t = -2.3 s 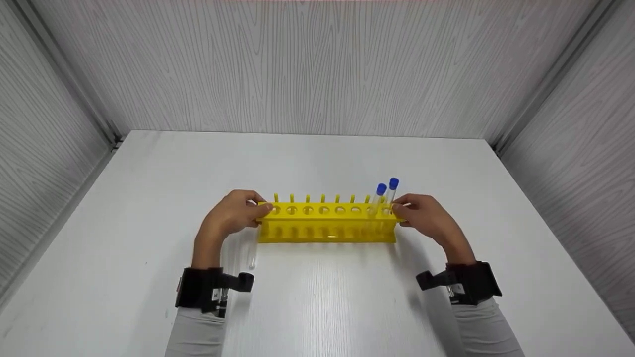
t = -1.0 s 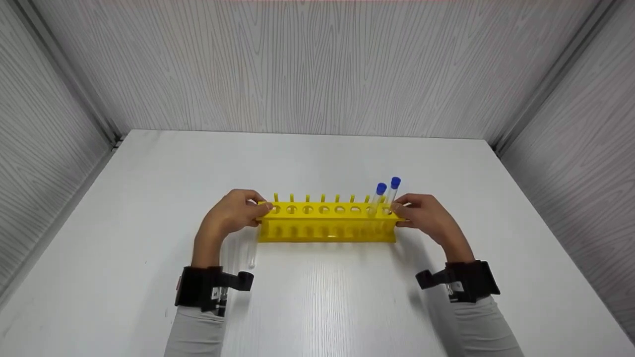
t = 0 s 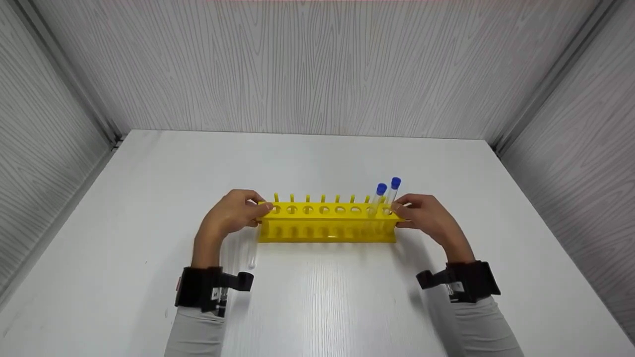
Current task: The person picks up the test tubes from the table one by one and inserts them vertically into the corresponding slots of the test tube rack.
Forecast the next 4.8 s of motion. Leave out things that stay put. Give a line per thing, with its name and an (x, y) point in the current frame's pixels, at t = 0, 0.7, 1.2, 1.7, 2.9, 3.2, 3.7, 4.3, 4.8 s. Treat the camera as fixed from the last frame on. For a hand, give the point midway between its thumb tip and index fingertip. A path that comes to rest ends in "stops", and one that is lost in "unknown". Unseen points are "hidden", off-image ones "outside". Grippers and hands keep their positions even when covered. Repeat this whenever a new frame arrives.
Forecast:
left hand: (266, 203) (258, 197) (235, 198) (225, 209) (224, 226) stops

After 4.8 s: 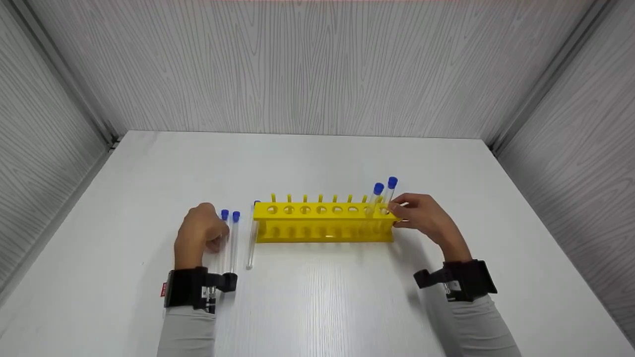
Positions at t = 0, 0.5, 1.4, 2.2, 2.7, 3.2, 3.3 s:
clear test tube with blue cap: (221, 241) (223, 241) (223, 240) (223, 230) (234, 220) (243, 212) (245, 210)
left hand: (217, 226) (217, 225) (218, 223) (226, 204) (234, 191) (240, 186) (241, 185)

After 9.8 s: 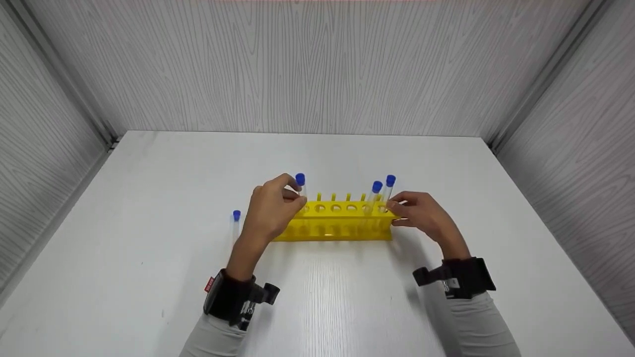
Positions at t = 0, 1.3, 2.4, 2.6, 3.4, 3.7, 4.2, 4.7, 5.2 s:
left hand: (300, 190) (301, 191) (300, 190) (299, 190) (281, 182) (270, 178) (250, 178) (245, 185) (241, 196)

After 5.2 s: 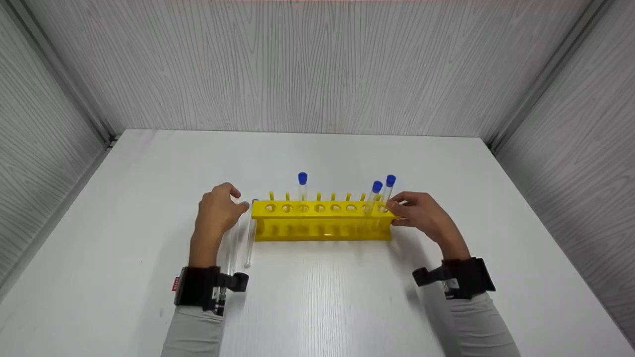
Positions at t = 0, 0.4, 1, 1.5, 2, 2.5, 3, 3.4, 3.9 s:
left hand: (240, 195) (236, 204) (233, 213) (231, 215) (231, 219) (232, 223) (232, 225) (232, 223) (230, 218)

